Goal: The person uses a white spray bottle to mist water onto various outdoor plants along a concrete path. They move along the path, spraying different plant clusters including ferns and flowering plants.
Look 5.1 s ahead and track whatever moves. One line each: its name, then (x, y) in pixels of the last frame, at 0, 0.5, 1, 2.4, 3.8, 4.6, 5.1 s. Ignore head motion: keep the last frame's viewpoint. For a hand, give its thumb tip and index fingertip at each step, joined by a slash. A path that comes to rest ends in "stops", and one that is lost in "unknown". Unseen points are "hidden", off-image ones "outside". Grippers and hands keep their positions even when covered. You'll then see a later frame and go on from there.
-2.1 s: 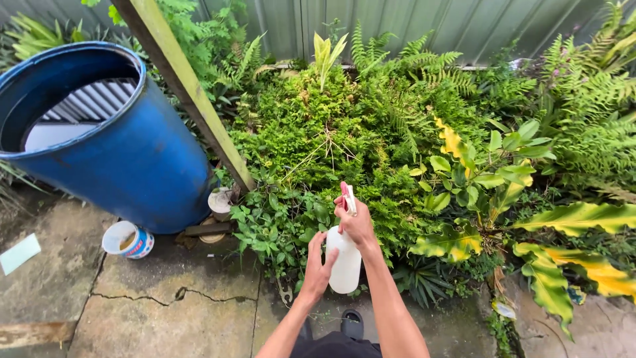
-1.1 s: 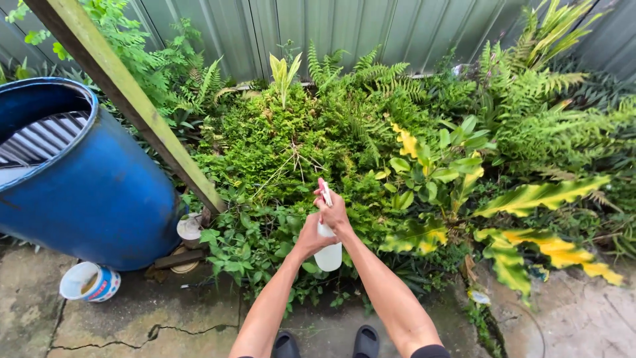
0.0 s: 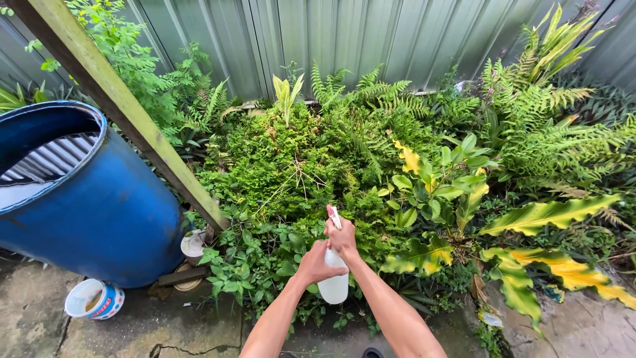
white spray bottle: (333, 266) (332, 266) (337, 267) (315, 276) (310, 281) stops
left hand: (349, 273)/(333, 252) (347, 273)/(331, 251) (353, 273)/(336, 252) (331, 282)/(315, 259) (325, 287)/(310, 264) stops
right hand: (328, 223)/(325, 224) (326, 222)/(323, 225) (330, 221)/(328, 225) (308, 231)/(307, 233) (306, 235)/(304, 238) stops

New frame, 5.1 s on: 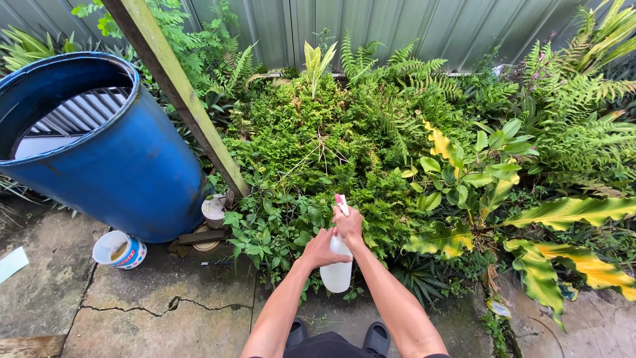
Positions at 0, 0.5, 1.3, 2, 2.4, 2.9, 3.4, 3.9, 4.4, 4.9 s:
white spray bottle: (337, 255) (338, 257) (338, 263) (349, 269) (354, 270) (354, 268) (363, 266) (386, 261) (396, 254) (383, 254)
left hand: (352, 261)/(338, 238) (352, 264)/(338, 242) (352, 271)/(340, 247) (362, 278)/(350, 255) (366, 279)/(355, 255) (366, 278)/(355, 255) (377, 276)/(364, 252) (403, 269)/(377, 237) (407, 267)/(387, 241) (396, 261)/(380, 246)
right hand: (336, 209)/(334, 213) (336, 213)/(334, 217) (339, 219)/(335, 224) (351, 225)/(349, 229) (355, 226)/(352, 231) (355, 225)/(353, 232) (364, 223)/(362, 230) (383, 220)/(380, 226) (397, 210)/(395, 213) (387, 208)/(387, 209)

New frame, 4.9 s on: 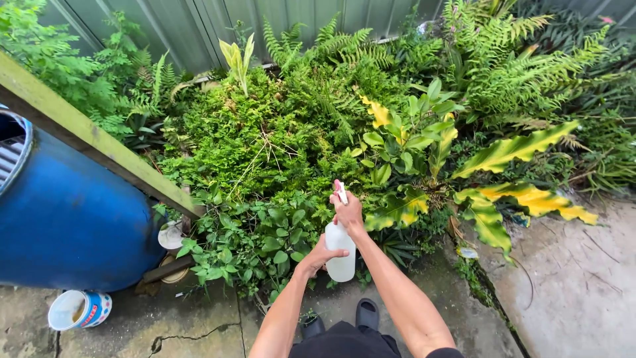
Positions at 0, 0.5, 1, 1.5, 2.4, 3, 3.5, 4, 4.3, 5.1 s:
white spray bottle: (340, 243) (333, 252) (336, 261) (352, 265) (356, 262) (359, 263) (360, 269) (359, 272) (360, 273) (370, 297)
left hand: (353, 246)/(338, 234) (342, 259)/(330, 245) (343, 268)/(332, 252) (360, 271)/(346, 257) (364, 269)/(349, 256) (368, 271)/(352, 256) (367, 278)/(352, 265) (367, 280)/(352, 265) (366, 281)/(351, 266) (378, 306)/(360, 293)
right hand: (332, 196)/(334, 197) (335, 206)/(333, 210) (329, 217)/(334, 213) (346, 219)/(346, 218) (351, 217)/(349, 219) (354, 218)/(352, 223) (354, 224)/(352, 225) (355, 227)/(353, 230) (356, 229)/(355, 235) (362, 253)/(360, 263)

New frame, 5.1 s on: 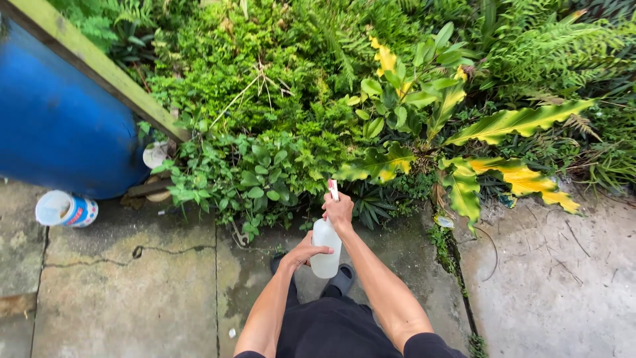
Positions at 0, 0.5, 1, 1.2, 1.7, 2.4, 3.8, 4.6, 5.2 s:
white spray bottle: (327, 240) (323, 252) (288, 268) (283, 273) (279, 277) (278, 276) (266, 275) (289, 278) (283, 274)
left hand: (333, 249)/(321, 236) (329, 260)/(318, 245) (293, 278)/(289, 258) (287, 286)/(285, 263) (285, 290)/(284, 267) (283, 287)/(282, 265) (273, 283)/(271, 264) (291, 292)/(292, 268) (289, 288)/(290, 264)
right hand: (326, 197)/(322, 207) (322, 210)/(318, 217) (299, 226)/(294, 231) (296, 229)/(293, 232) (293, 235)/(289, 240) (288, 233)/(285, 238) (273, 231)/(270, 236) (304, 236)/(299, 243) (300, 231)/(296, 235)

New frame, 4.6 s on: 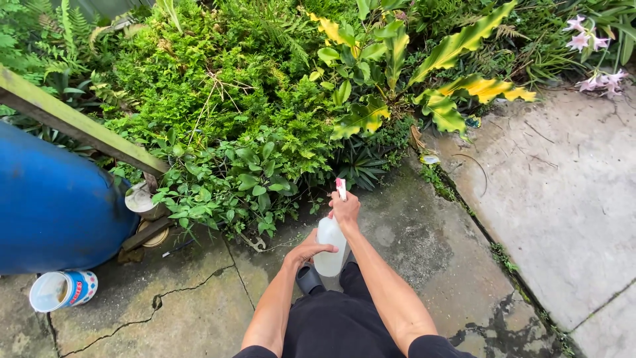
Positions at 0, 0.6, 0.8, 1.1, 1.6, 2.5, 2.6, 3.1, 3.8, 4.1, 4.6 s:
white spray bottle: (332, 238) (324, 237) (321, 236) (319, 233) (322, 212) (295, 190) (292, 188) stops
left hand: (340, 248)/(327, 232) (336, 246)/(324, 230) (331, 245)/(319, 230) (328, 241)/(317, 227) (329, 220)/(318, 209) (298, 198)/(295, 189) (295, 197)/(293, 188) stops
right hand: (331, 194)/(329, 202) (326, 191)/(323, 197) (322, 193)/(319, 202) (321, 189)/(318, 196) (323, 167)/(320, 174) (307, 149)/(303, 155) (306, 148)/(302, 154) (304, 148)/(299, 154) (303, 146)/(299, 152) (305, 146)/(300, 153) (304, 145)/(303, 150)

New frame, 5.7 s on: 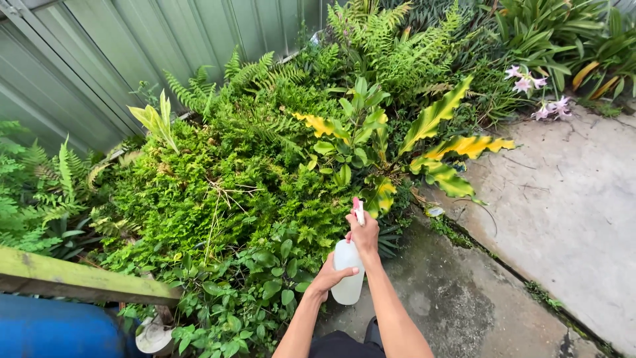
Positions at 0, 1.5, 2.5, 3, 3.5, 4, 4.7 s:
white spray bottle: (349, 264) (356, 269) (383, 264) (400, 262) (402, 256) (372, 235) (352, 229)
left hand: (357, 268)/(343, 250) (365, 276)/(347, 257) (393, 271)/(368, 257) (409, 267)/(381, 257) (411, 263)/(383, 253) (380, 239)/(358, 229) (359, 229)/(340, 223)
right hand: (348, 215)/(349, 214) (359, 221)/(357, 236) (380, 219)/(379, 230) (390, 218)/(391, 225) (389, 214)/(390, 216) (363, 192)/(363, 192) (351, 185)/(349, 194)

